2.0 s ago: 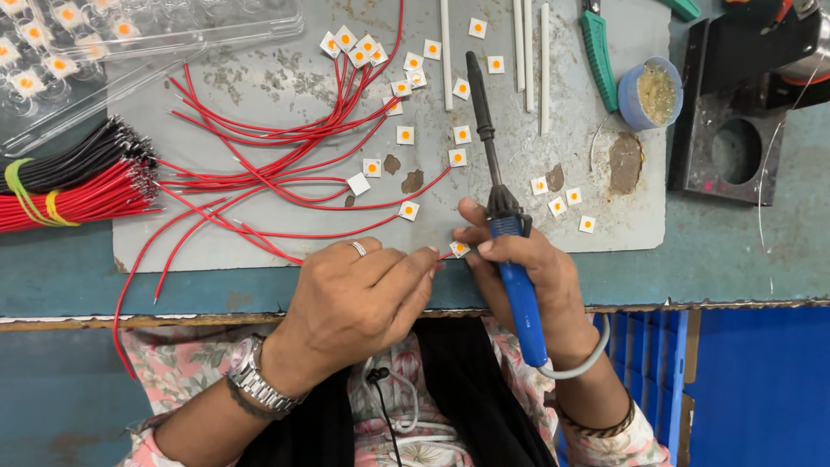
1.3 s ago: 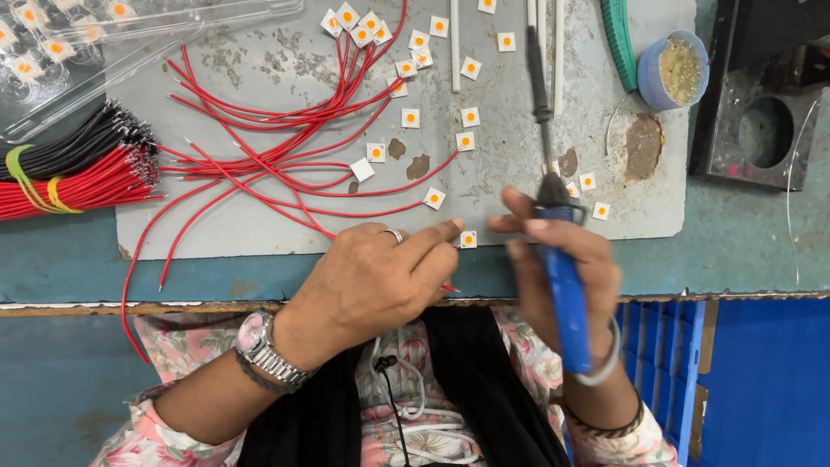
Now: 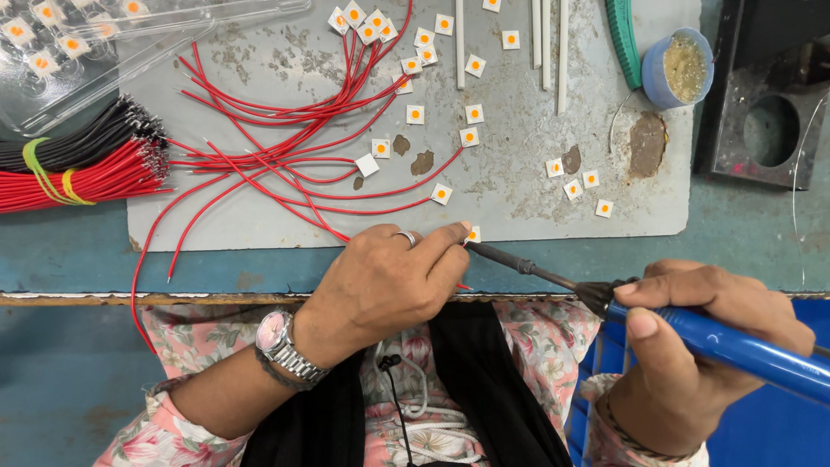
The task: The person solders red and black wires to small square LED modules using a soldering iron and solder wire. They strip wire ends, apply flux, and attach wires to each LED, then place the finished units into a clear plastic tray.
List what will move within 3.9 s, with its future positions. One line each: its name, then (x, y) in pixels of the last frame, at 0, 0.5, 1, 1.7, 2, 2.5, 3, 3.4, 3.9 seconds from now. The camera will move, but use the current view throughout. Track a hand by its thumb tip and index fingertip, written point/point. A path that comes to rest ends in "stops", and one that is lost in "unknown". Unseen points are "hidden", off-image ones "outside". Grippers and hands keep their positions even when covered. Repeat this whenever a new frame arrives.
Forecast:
blue soldering iron: (620, 304) (617, 300) (630, 296) (665, 154) (623, 164) (561, 172) (543, 184) (582, 198) (664, 313)
square LED module: (472, 235) (472, 235) (472, 235) (466, 233) (475, 190) (459, 162) stops
square LED module: (572, 189) (572, 189) (572, 189) (572, 189) (551, 191) (498, 214) (477, 226) stops
short red wire: (324, 227) (326, 227) (325, 227) (321, 231) (315, 235) (351, 228) stops
short red wire: hidden hidden hidden hidden hidden (312, 267) (314, 254) (319, 247) (324, 246)
left hand: (445, 263)/(439, 262) (448, 264)/(441, 265) (449, 264)/(440, 264) (452, 279)/(435, 262) (444, 242)/(435, 209) (443, 246)/(450, 225) (450, 254)/(444, 248) (454, 253)/(442, 246) (456, 253)/(449, 244)
right hand: (629, 309)/(727, 288) (623, 296)/(652, 281) (655, 296)/(670, 292) (614, 197)/(648, 176) (577, 210)/(606, 188) (505, 221)/(543, 205) (483, 232)/(525, 218) (544, 237)/(573, 213) (710, 314)/(773, 302)

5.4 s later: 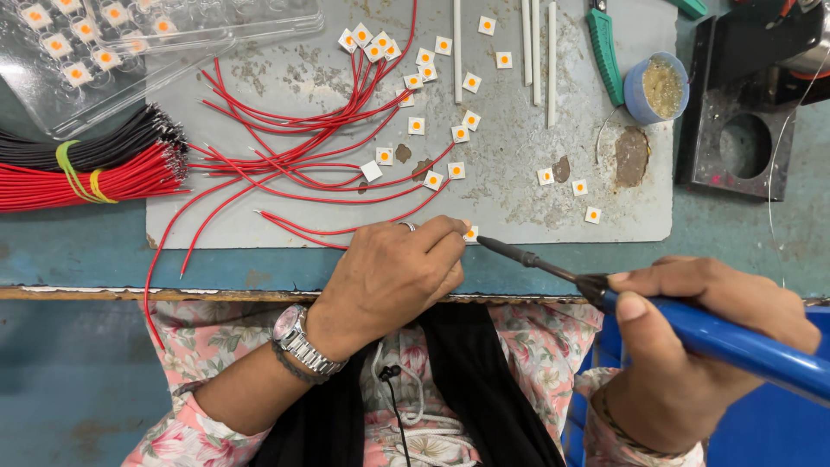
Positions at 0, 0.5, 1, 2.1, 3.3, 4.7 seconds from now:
blue soldering iron: (613, 296) (805, 226) (779, 166) (787, 163) (608, 273) (608, 271)
right hand: (610, 284)/(652, 271) outside (826, 155)/(800, 168) (808, 162)/(795, 167) (617, 267)/(622, 254) (626, 265)/(628, 255)

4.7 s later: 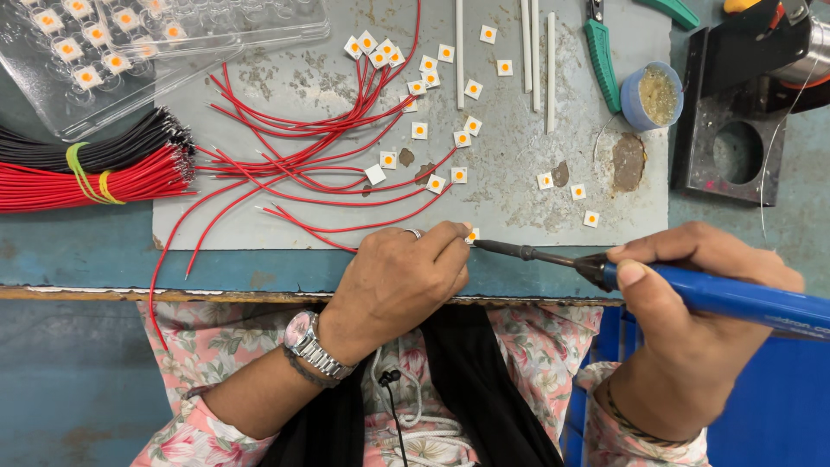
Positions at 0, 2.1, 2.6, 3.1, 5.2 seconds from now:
blue soldering iron: (607, 272) outside hidden hidden hidden
square LED module: (472, 236) (465, 234) (437, 164) (421, 145) (421, 145)
short red wire: (342, 248) (326, 245) (290, 212) (347, 182) hidden
left hand: (454, 259)/(451, 253) (447, 254)/(446, 240) (430, 193)/(411, 170) (270, 137)/(226, 97) unknown
right hand: (624, 266)/(626, 258) outside unknown

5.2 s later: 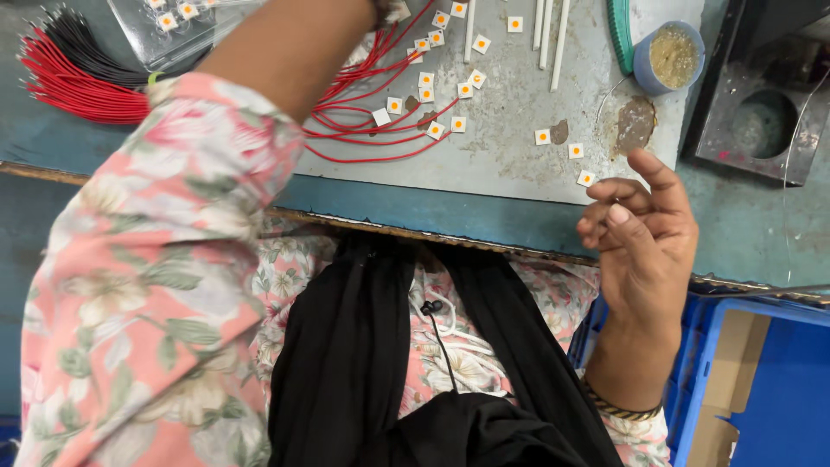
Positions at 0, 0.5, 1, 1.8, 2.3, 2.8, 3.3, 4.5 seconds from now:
bunch of red-wired LED modules: (357, 84) (357, 84) (335, 86) (362, 27) outside (396, 57) (434, 108) (457, 110)
right hand: (616, 211)/(634, 163) (645, 218)/(655, 184) (621, 208)/(629, 169) (490, 215)/(491, 176) (363, 48)/outside (445, 121)/(446, 76) (436, 142)/(422, 108) (451, 131)/(431, 124)

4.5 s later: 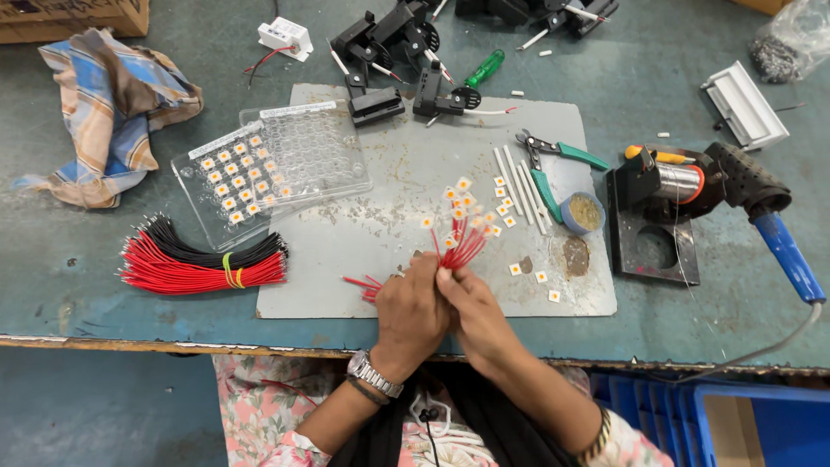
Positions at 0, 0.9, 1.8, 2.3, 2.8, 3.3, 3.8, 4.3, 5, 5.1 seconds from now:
bunch of red-wired LED modules: (450, 257) (451, 281) (440, 228) stops
single red wire: hidden hidden hidden (23, 335) (92, 271) (158, 208) stops
red and black wire bundle: (205, 263) (205, 263) (205, 263) (205, 263) (205, 263) (164, 263) (195, 382) (348, 374) (376, 381) (377, 381)
left hand: (443, 273)/(435, 264) (409, 217)/(446, 246) (325, 434)/(331, 413) outside (258, 257)/(225, 225) (242, 265)/(199, 222) (204, 345)/(224, 305) (343, 354)/(377, 339) (342, 350)/(402, 330) (343, 348)/(404, 343)
right hand: (446, 271)/(428, 268) (440, 286)/(437, 303) (422, 247)/(409, 198) outside/(351, 430) (406, 440)/(373, 406) (376, 301)/(362, 291) (334, 300)/(325, 291) (371, 341)/(370, 323) (385, 343)/(392, 327) (385, 342)/(393, 326)

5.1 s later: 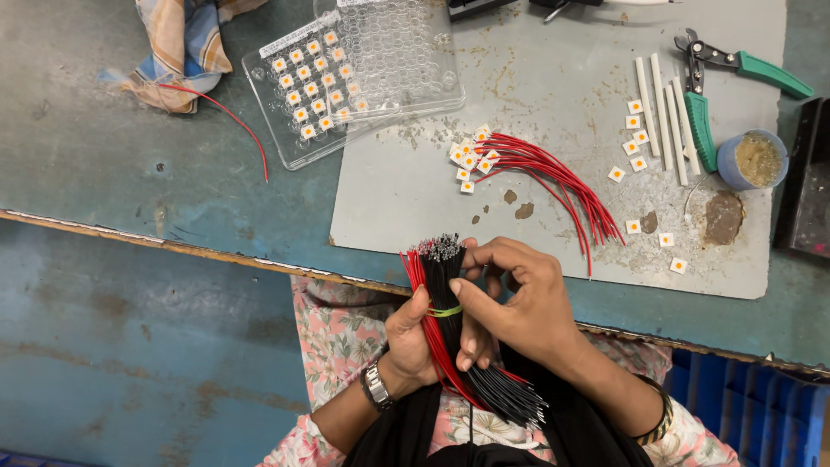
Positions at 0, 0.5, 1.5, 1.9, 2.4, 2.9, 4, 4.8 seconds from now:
red and black wire bundle: (450, 331) (457, 337) (454, 324) (463, 320) (464, 317) (461, 306) (223, 216) (223, 216)
small bunch of black wires: hidden hidden (485, 272) (489, 268) (489, 264) (502, 290) (524, 262) (483, 247)
left hand: (414, 285)/(479, 290) (433, 306)/(484, 307) (465, 298)/(471, 291) (476, 291)/(477, 288) (476, 285)/(477, 278) (471, 283)/(477, 268) (350, 198)/(330, 143) (509, 263)/(508, 259)
right hand: (460, 287)/(470, 271) (470, 288)/(471, 271) (476, 275)/(474, 275) (476, 270)/(477, 264) (479, 255)/(475, 261) (507, 276)/(499, 264) (558, 240)/(546, 234) (511, 254)/(505, 193)

